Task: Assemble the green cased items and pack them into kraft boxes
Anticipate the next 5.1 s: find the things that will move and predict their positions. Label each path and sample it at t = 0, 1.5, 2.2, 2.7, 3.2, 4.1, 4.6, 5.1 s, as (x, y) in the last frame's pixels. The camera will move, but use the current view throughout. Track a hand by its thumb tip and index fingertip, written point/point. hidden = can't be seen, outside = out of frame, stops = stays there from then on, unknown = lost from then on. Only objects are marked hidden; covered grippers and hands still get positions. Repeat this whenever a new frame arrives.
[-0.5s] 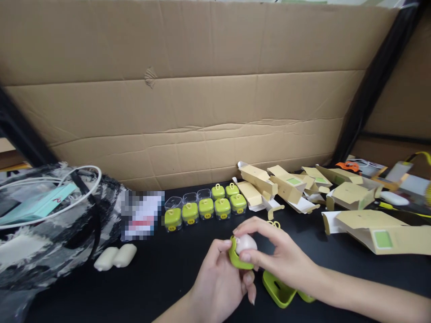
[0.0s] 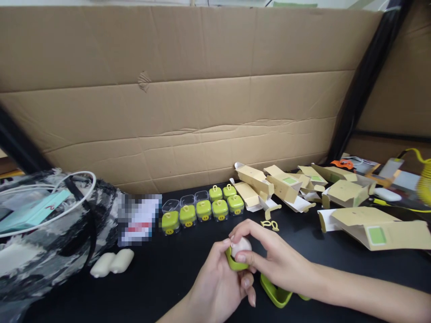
green plastic lid: (236, 259) (232, 259) (235, 264) (240, 269) (236, 259) (198, 187) (200, 194) (201, 194)
white rounded insert: (241, 248) (240, 249) (242, 256) (245, 260) (236, 251) hidden hidden hidden
left hand: (233, 237)/(244, 251) (232, 246)/(243, 244) (233, 247)/(243, 254) (236, 254)/(241, 256) (231, 246)/(241, 247) (236, 245)/(252, 259) (240, 249)/(248, 253) (252, 262)/(250, 256)
right hand: (239, 253)/(235, 245) (239, 267)/(228, 240) (237, 267)/(231, 253) (244, 267)/(236, 261) (241, 277)/(228, 240) (194, 188)/(193, 182) (197, 197)/(194, 193) (197, 187)/(193, 182)

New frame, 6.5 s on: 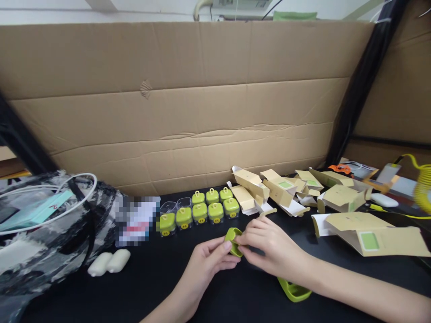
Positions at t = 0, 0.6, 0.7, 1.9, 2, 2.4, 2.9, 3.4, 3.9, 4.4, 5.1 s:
green plastic lid: (234, 241) (235, 243) (235, 245) (240, 249) (241, 250) (245, 256) (235, 253) (228, 256) (234, 268) (237, 274) (222, 262)
white rounded insert: (119, 260) (119, 260) (119, 260) (119, 260) (119, 260) (119, 260) (119, 260) (119, 260) (119, 260) (124, 267) (235, 250)
left hand: (233, 241)/(241, 244) (237, 243)/(241, 247) (237, 245)/(241, 249) (239, 248)/(242, 236) (240, 250)/(243, 237) (245, 260)/(248, 239) (244, 254)/(241, 244) (238, 250)/(238, 249) (243, 259)/(240, 250) (241, 258)/(243, 259) (225, 245)/(239, 251)
right hand: (241, 245)/(236, 248) (243, 247)/(236, 249) (243, 249)/(237, 252) (242, 244)/(238, 235) (244, 245)/(241, 239) (251, 248)/(248, 248) (241, 249)/(235, 244) (242, 258)/(231, 244) (173, 239)/(170, 233) (127, 270)/(117, 264) (234, 265)/(228, 243)

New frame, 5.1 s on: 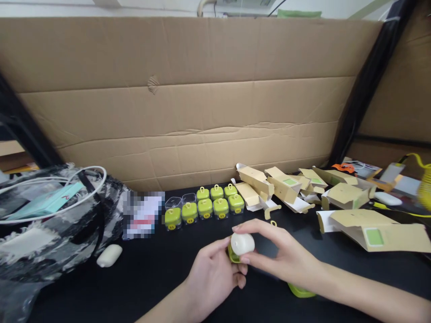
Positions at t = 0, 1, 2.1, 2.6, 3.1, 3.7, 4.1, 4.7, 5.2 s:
green plastic lid: (233, 253) (236, 263) (239, 271) (245, 265) (230, 196) (188, 196) stops
white rounded insert: (242, 243) (244, 254) (248, 266) (245, 262) (218, 201) hidden hidden hidden hidden
left hand: (232, 239)/(247, 244) (236, 250)/(243, 254) (240, 260)/(244, 262) (238, 256)/(247, 263) (227, 235)/(246, 244) (238, 254)/(243, 244) (238, 257)/(243, 246) (239, 260)/(247, 248) (241, 262)/(251, 252)
right hand: (243, 258)/(236, 236) (240, 268)/(234, 253) (249, 275)/(243, 264) (244, 284)/(233, 253) (219, 214)/(215, 190) (183, 197)/(183, 192) (184, 198)/(183, 193) (183, 200)/(182, 196) (187, 192)/(182, 186)

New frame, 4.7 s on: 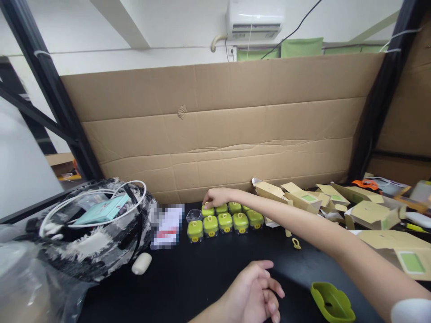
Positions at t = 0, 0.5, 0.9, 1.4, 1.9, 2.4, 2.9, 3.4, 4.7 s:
green plastic lid: (332, 302) (332, 302) (332, 302) (311, 278) (270, 249) (276, 257) (274, 259) (272, 252) (276, 259)
small yellow hanging loop: (296, 244) (296, 244) (296, 243) (292, 242) (273, 248) (273, 250) (273, 253) (273, 255) (275, 258)
left hand: (267, 273)/(272, 262) (269, 275)/(277, 267) (285, 279)/(288, 275) (321, 303)/(307, 263) (275, 252)/(264, 234) (287, 266)/(278, 248) (284, 266)/(274, 246) (281, 264)/(271, 243) (281, 276)/(278, 250)
right hand: (205, 211)/(203, 208) (210, 203)/(205, 198) (305, 242)/(303, 245) (299, 241)/(287, 243) (288, 250)/(278, 249) (288, 263)/(275, 259) (286, 263)/(274, 262) (279, 259)/(283, 258) (281, 256)/(278, 246)

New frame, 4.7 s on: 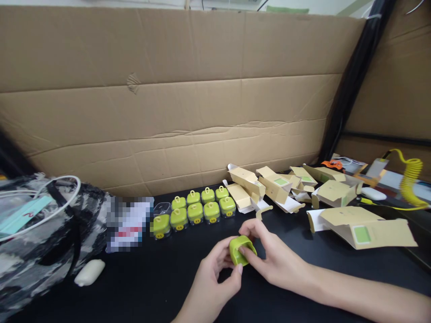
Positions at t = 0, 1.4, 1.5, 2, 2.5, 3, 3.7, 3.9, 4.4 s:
green plastic lid: (242, 250) (240, 277) (236, 268) (227, 252) (227, 264) (228, 269) (242, 274) (243, 276) (238, 267)
white rounded insert: (90, 273) (95, 270) (96, 270) (235, 241) (235, 257) (237, 262) (241, 270) (242, 273) (237, 263)
left hand: (244, 270)/(244, 242) (242, 263)/(239, 254) (238, 257)/(236, 250) (226, 243)/(235, 245) (226, 247)/(236, 251) (227, 253)/(235, 256) (233, 265)/(237, 270) (234, 264)/(241, 273) (229, 243)/(248, 261)

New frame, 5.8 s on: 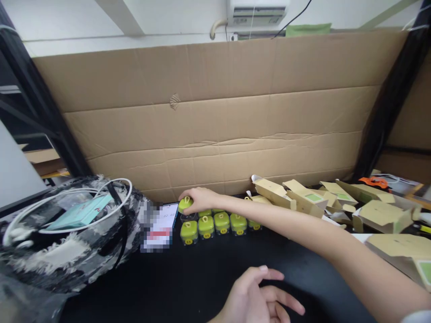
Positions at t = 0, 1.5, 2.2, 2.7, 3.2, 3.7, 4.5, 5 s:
small yellow hanging loop: (185, 201) hidden hidden (192, 207) stops
kraft box with green label: (272, 191) (272, 191) (272, 191) (272, 188) (274, 190) (253, 237) stops
left hand: (265, 264)/(284, 280) (272, 278)/(282, 280) (276, 277)/(283, 281) unknown
right hand: (182, 211)/(180, 201) (185, 215)/(183, 209) (184, 216)/(182, 209) (272, 200)/(271, 175) (286, 208)/(285, 184) (292, 291)/(275, 267) (291, 292)/(280, 282) (292, 279)/(283, 272)

